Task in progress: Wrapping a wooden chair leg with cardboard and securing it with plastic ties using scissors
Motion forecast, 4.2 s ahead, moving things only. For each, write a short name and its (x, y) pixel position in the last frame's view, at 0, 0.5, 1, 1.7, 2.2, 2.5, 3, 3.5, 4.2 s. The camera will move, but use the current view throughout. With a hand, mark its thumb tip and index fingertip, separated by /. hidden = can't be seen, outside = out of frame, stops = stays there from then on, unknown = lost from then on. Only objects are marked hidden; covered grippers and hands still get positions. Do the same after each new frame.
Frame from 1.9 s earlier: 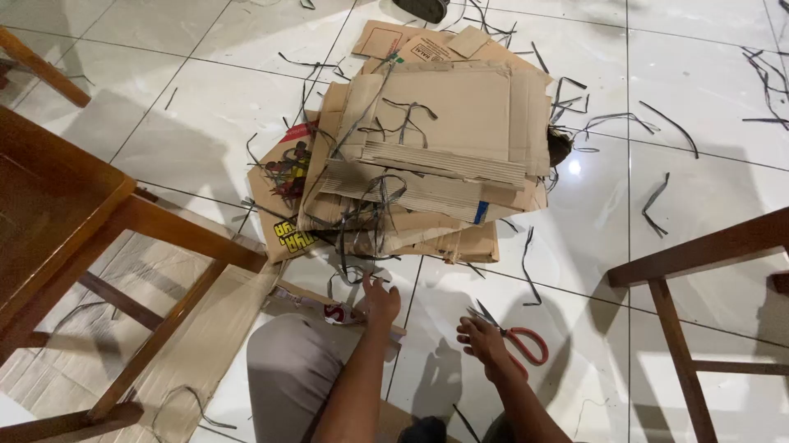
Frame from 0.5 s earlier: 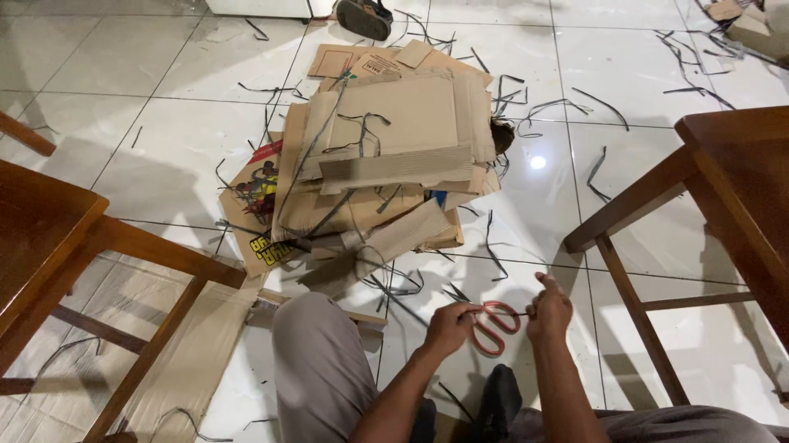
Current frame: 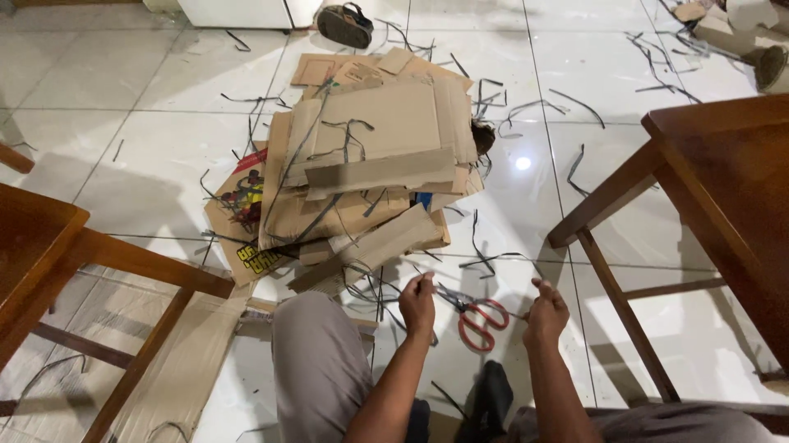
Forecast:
brown cardboard strip: (387, 241) (387, 241) (398, 229) (473, 228) (533, 253) (569, 258) (663, 319) (743, 440) (785, 428)
long black plastic tie: (483, 304) (521, 286) (519, 301) (497, 292) (526, 288) (528, 322) (615, 377) outside outside
left hand: (430, 279)/(433, 275) (456, 255)/(453, 247) (390, 231)/(382, 228) (449, 257)/(450, 245) (518, 291)/(530, 285) (527, 273)/(532, 264) (633, 330)/(614, 302) (702, 432)/(714, 397) (750, 440)/(744, 393)
right hand: (544, 283)/(534, 282) (519, 283)/(517, 281) (510, 298)/(507, 308) (486, 277)/(487, 284) (525, 264)/(519, 265) (551, 278)/(543, 286) (632, 353)/(640, 351) (691, 434)/outside (735, 429)/(764, 435)

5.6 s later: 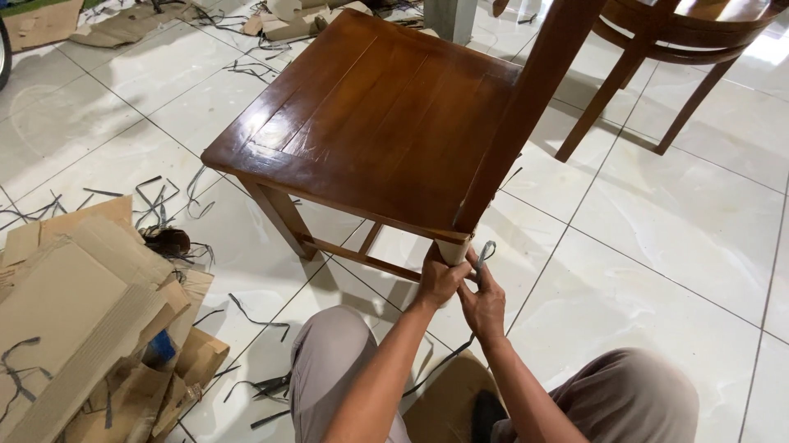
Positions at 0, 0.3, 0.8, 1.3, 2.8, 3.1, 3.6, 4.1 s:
long black plastic tie: (480, 273) (490, 280) (475, 319) (506, 277) (488, 289) (472, 252) (470, 259) (435, 243)
left hand: (475, 269)/(470, 245) (477, 265)/(470, 245) (468, 261)/(465, 240) (482, 260)/(464, 239) (474, 264)/(457, 242) (471, 261)/(452, 237) (450, 272)/(438, 240) (430, 261)/(425, 240)
right hand: (452, 277)/(466, 249) (474, 283)/(479, 253) (464, 327)/(461, 321) (481, 268)/(482, 277) (472, 263)/(473, 241) (471, 257)/(469, 250) (448, 271)/(460, 257) (438, 262)/(459, 255)

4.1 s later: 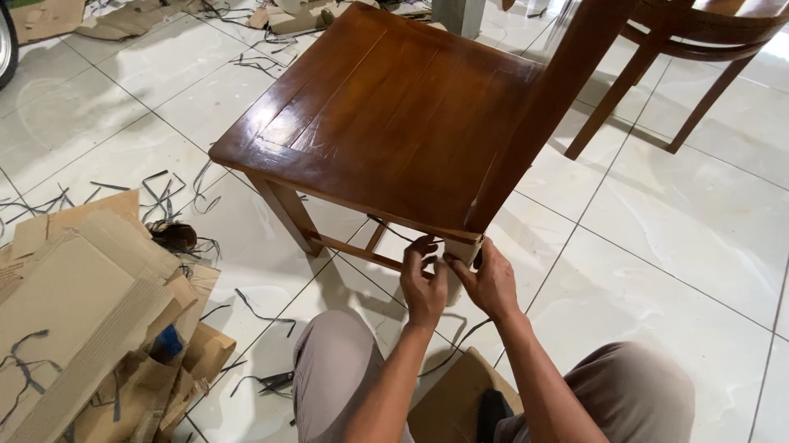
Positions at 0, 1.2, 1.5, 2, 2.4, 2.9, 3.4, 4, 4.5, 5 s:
long black plastic tie: (444, 242) (461, 263) (456, 264) (461, 266) (459, 268) (457, 269) (461, 269) (467, 275) (471, 288) (469, 290)
left hand: (439, 260)/(433, 238) (467, 263)/(447, 256) (468, 262)/(447, 256) (446, 271)/(446, 262) (449, 271)/(441, 267) (455, 280)/(458, 279) (463, 272)/(463, 273) (472, 266)/(471, 268) (467, 272)/(472, 269) (465, 271)/(471, 267)
right hand: (447, 261)/(469, 254) (463, 267)/(469, 250) (481, 259)/(472, 258) (461, 268)/(469, 263) (462, 266)/(474, 263) (461, 268)/(472, 266) (468, 269)/(469, 263) (472, 290)/(466, 284) (483, 296)/(478, 278) (474, 291)/(476, 278)

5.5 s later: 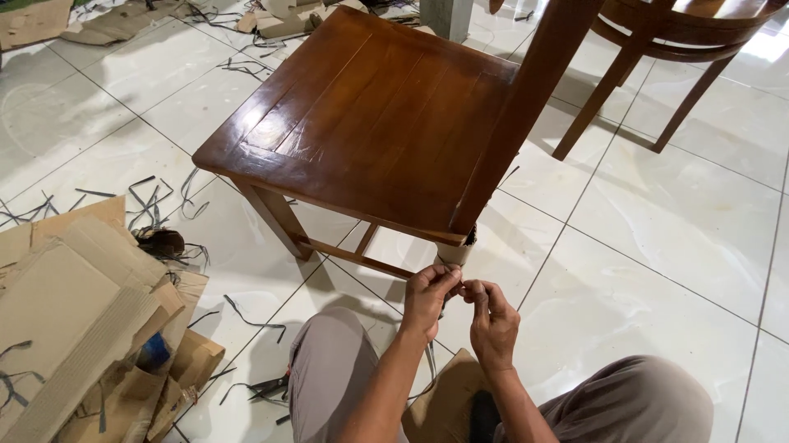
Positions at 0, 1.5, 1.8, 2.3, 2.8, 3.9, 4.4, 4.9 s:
long black plastic tie: (460, 284) (454, 278) (453, 276) (451, 275) (451, 272) (454, 263) stops
left hand: (457, 275)/(459, 275) (453, 276)/(452, 282) (454, 276)/(452, 281) (450, 275)/(447, 279) (440, 264)/(438, 265) (425, 229)/(431, 227) (442, 262)/(440, 263) (451, 268)/(453, 266)
right hand: (475, 287)/(464, 285) (462, 275)/(466, 280) (464, 277)/(458, 274) (452, 274)/(468, 264) (470, 264)/(463, 269) (475, 259)/(473, 266) (473, 228)/(467, 235) (480, 231)/(472, 236)

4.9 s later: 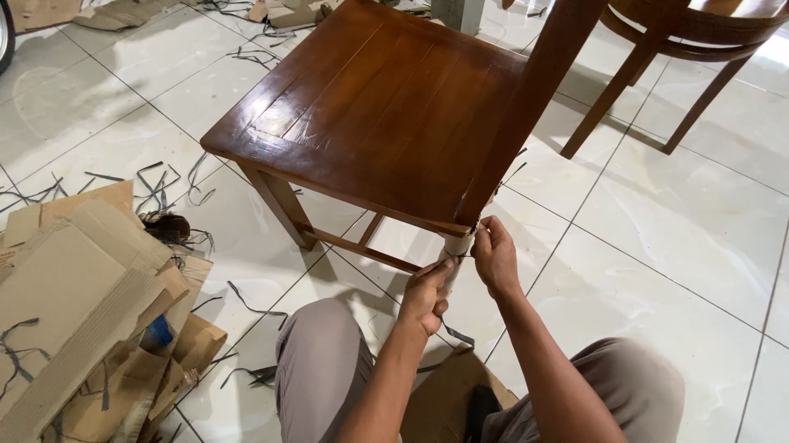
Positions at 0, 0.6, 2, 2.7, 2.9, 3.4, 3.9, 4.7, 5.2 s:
right hand: (480, 227)/(472, 232) (472, 254)/(466, 257) (451, 269)/(444, 268) (455, 271)/(452, 268) (455, 268)/(452, 266) (455, 265)/(459, 263) (457, 266)/(451, 263) stops

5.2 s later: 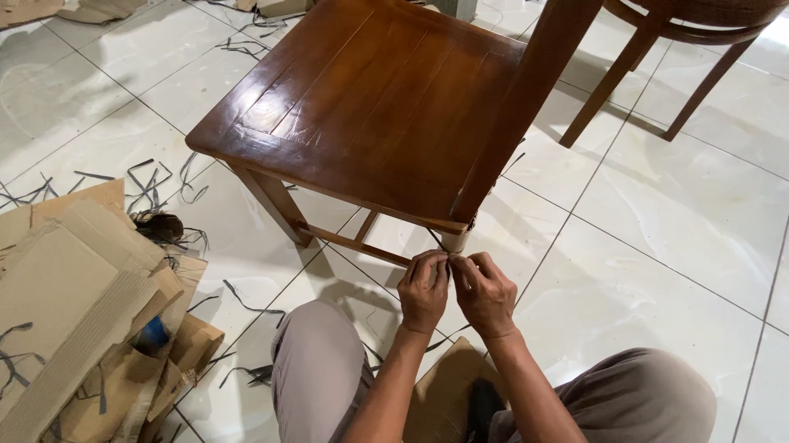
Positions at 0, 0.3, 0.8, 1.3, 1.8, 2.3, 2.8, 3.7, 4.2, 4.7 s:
long black plastic tie: (445, 250) (447, 251) (447, 252) (448, 254) (453, 251) (451, 254) (450, 259) (450, 273) (447, 289) (468, 277)
left hand: (443, 258)/(449, 257) (440, 257)/(446, 255) (443, 267)/(444, 260) (446, 262)/(450, 262) (435, 249)/(440, 256) (444, 252)/(441, 253) (444, 251)/(445, 252) (453, 265)/(456, 271) (413, 291)/(420, 299) (350, 329)/(350, 329)
right hand: (458, 258)/(452, 263) (453, 265)/(452, 264) (450, 260)/(451, 261) (458, 256)/(454, 259) (476, 244)/(471, 247) (466, 261)/(460, 263) (469, 277)/(456, 267) (461, 295)/(454, 289) (430, 315)/(418, 314) (366, 357)/(369, 352)

